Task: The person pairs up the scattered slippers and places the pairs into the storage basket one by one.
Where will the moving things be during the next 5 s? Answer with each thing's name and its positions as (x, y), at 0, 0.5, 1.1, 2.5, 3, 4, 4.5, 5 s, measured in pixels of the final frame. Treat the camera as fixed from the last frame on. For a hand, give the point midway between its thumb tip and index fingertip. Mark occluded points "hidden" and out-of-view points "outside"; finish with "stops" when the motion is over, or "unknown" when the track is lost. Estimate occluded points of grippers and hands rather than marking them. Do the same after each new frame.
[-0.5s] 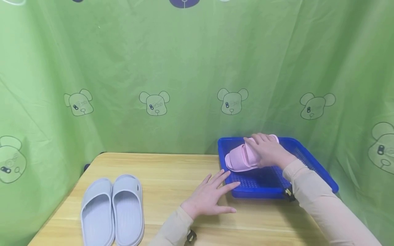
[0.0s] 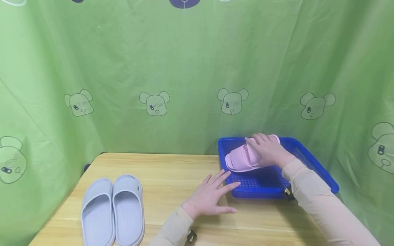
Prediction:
nested pair of pink slippers: (252, 154) (253, 156) (254, 156) (254, 158) (255, 159) (255, 161) stops

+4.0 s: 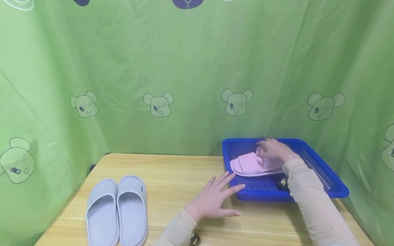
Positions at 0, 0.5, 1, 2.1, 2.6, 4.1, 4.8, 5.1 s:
right hand: (265, 149) (266, 149) (266, 150) (266, 152) (267, 152) (268, 142) (267, 136) (266, 135)

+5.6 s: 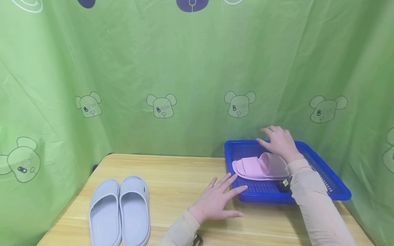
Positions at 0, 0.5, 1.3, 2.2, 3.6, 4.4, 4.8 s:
right hand: (267, 135) (266, 133) (265, 137) (258, 148) (225, 170) (206, 179) (195, 184)

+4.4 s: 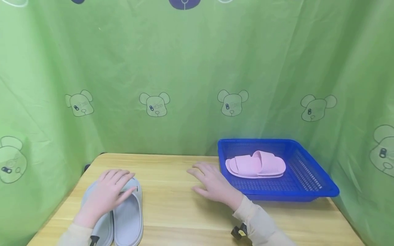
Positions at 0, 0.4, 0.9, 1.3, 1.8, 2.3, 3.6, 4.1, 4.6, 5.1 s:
gray slipper: (102, 221) (102, 221) (102, 221) (102, 221) (102, 221) (102, 221) (94, 212) stops
left hand: (146, 179) (130, 178) (118, 181) (117, 183) (116, 185) (117, 185) (118, 185) (118, 185) (117, 183) (114, 181)
right hand: (199, 178) (188, 183) (175, 190) (165, 193) unknown

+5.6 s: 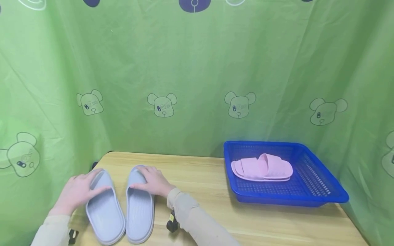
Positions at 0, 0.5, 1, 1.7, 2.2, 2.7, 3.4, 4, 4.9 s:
gray slipper: (105, 206) (107, 201) (113, 195) (116, 190) (118, 186) (120, 185) (123, 184) (128, 182) (132, 177)
gray slipper: (140, 204) (145, 199) (151, 193) (158, 188) (163, 184) (166, 184) (170, 179) (171, 173) (172, 168)
left hand: (117, 176) (116, 171) (118, 167) (118, 163) (117, 162) (116, 162) (120, 161) (125, 159) (128, 157)
right hand: (144, 175) (151, 170) (159, 165) (169, 160) (175, 157) (178, 157) (185, 153) (189, 151) (193, 150)

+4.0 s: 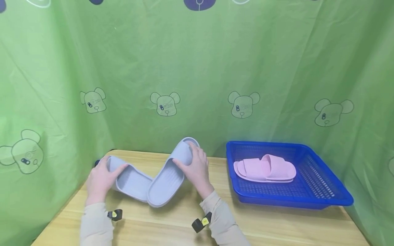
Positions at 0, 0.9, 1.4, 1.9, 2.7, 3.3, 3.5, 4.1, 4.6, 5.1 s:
gray slipper: (130, 181) (135, 176) (137, 173) (138, 171) stops
gray slipper: (173, 173) (175, 167) (176, 164) (176, 163) (177, 160) (176, 160) (176, 160) (174, 160) (173, 161) (169, 163)
left hand: (128, 158) (130, 156) (133, 157) (136, 156) (138, 156) (140, 155) (140, 155) (142, 156) stops

